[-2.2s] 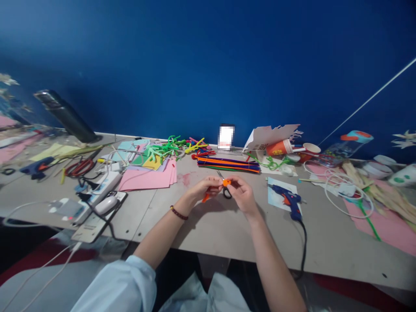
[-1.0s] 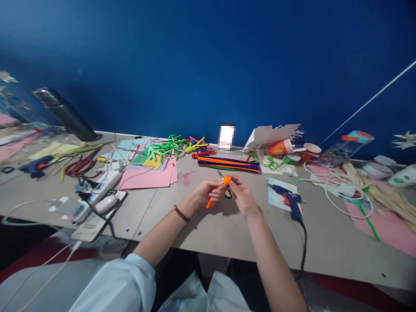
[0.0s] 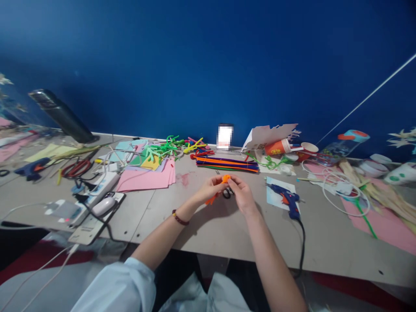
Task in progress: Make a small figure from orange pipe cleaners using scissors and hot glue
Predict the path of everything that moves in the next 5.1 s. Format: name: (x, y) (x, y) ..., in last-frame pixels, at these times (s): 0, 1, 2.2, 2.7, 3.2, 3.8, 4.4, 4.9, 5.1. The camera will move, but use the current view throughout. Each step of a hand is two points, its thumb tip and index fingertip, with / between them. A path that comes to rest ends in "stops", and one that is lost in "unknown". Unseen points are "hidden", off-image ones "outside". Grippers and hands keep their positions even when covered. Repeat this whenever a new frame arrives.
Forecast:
coiled orange pipe cleaner figure: (226, 179) (228, 177) (224, 173) (221, 171) (219, 171) (214, 166) (218, 158) stops
long orange pipe cleaner: (227, 166) (227, 166) (227, 166) (227, 166) (227, 166) (224, 164) (229, 165) (259, 166) (296, 166)
left hand: (230, 184)/(228, 185) (225, 181)/(228, 176) (224, 175)/(223, 172) (221, 173)/(220, 170) (219, 172)/(218, 170) (215, 166)/(213, 165) (222, 156)/(220, 157) stops
right hand: (228, 180)/(226, 176) (231, 179)/(227, 175) (237, 176)/(232, 174) (239, 177)/(236, 174) (255, 171)/(252, 170) (253, 170)/(251, 168) (258, 168)/(256, 170) (293, 165)/(291, 166) (341, 172)/(337, 170)

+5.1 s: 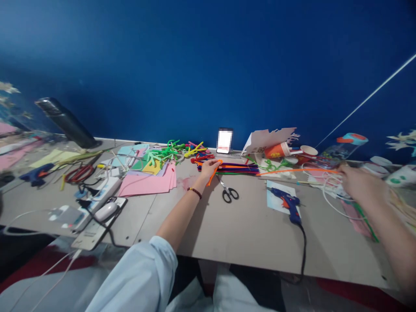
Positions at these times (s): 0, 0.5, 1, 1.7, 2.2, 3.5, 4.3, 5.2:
coiled orange pipe cleaner figure: (219, 162) (216, 161) (221, 174) (229, 189) (228, 188) stops
long orange pipe cleaner: (296, 170) (292, 213) (220, 212) (226, 209) stops
blue hot glue gun: (288, 201) (288, 201) (288, 201) (288, 201) (288, 201) (293, 203) (269, 198) (250, 199)
left hand: (222, 161)/(220, 161) (217, 160)/(215, 158) (221, 175)/(222, 175) (228, 191)/(231, 188) (229, 190)/(229, 188) (226, 186)/(225, 183) stops
right hand: (342, 175)/(337, 173) (339, 202)/(329, 198) (249, 194)/(244, 193) (229, 189)/(228, 186) (228, 191)/(229, 185) (292, 213)/(294, 218) (257, 212)/(260, 210) (242, 214)/(244, 218)

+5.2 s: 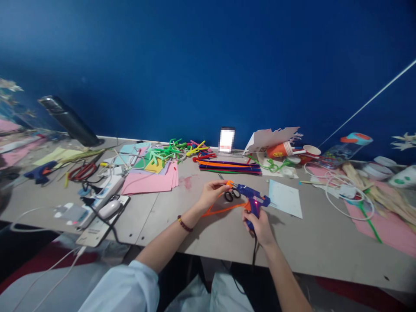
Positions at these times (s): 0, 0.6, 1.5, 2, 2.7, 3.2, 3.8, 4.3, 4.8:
coiled orange pipe cleaner figure: (229, 185) (228, 184) (228, 183) (229, 184) (225, 180) (224, 179) stops
long orange pipe cleaner: (229, 208) (229, 208) (229, 208) (229, 208) (229, 208) (229, 208) (229, 208) (226, 209) (239, 202)
blue hot glue gun: (253, 198) (254, 199) (255, 198) (257, 199) (271, 199) (285, 205) (296, 209) stops
left hand: (230, 186)/(230, 183) (230, 185)/(229, 182) (229, 186)/(228, 182) (230, 186)/(230, 183) (225, 182)/(225, 179) (224, 180)/(223, 177) stops
right hand: (244, 213)/(246, 217) (245, 213)/(247, 217) (246, 214)/(247, 218) (247, 213)/(248, 217) (268, 205)/(263, 215) unknown

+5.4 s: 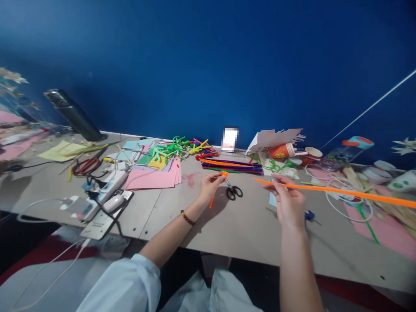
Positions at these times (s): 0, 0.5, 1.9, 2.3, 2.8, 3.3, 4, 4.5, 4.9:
coiled orange pipe cleaner figure: (224, 175) (228, 177) (230, 180) (231, 181) (232, 181) (232, 181) (225, 175) stops
long orange pipe cleaner: (328, 190) (268, 200) (278, 230) (280, 231) (278, 230) (272, 234) (262, 214) (256, 213) (260, 215)
blue hot glue gun: (308, 214) (308, 214) (308, 214) (308, 214) (308, 214) (308, 214) (308, 214) (308, 214) (299, 211)
left hand: (226, 176)/(224, 174) (228, 179)/(228, 177) (231, 183)/(229, 179) (231, 183)/(231, 179) (231, 183)/(231, 180) (232, 184)/(231, 180) (226, 177)/(224, 174) (225, 177)/(223, 173) (227, 179)/(227, 175)
right hand: (275, 181)/(273, 176) (248, 183)/(244, 182) (239, 187)/(237, 184) (239, 186)/(239, 186) (239, 187)/(236, 185) (239, 187)/(235, 186) (225, 195)/(225, 201) (263, 213)/(263, 215) (300, 220)/(309, 232)

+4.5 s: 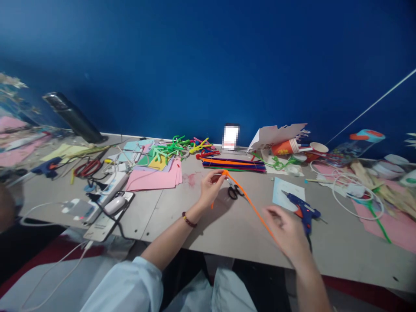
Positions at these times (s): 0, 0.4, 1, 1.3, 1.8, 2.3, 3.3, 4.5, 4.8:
coiled orange pipe cleaner figure: (225, 173) (227, 176) (230, 177) (230, 178) (232, 179) stops
long orange pipe cleaner: (258, 214) (262, 215) (264, 219) (265, 221) (263, 217) (251, 202) (250, 202) stops
blue hot glue gun: (304, 209) (303, 209) (305, 208) (302, 208) (280, 196) (264, 197) stops
left hand: (225, 176)/(224, 172) (228, 178)/(227, 174) (229, 181)/(229, 177) (230, 181)/(230, 177) (231, 182)/(230, 179) (232, 183)/(231, 179) stops
right hand: (266, 212)/(266, 214) (304, 219)/(314, 231) (304, 217)/(308, 225) (297, 217)/(299, 220) (268, 208)/(268, 204) (255, 205)/(255, 209) (253, 202)/(255, 217) stops

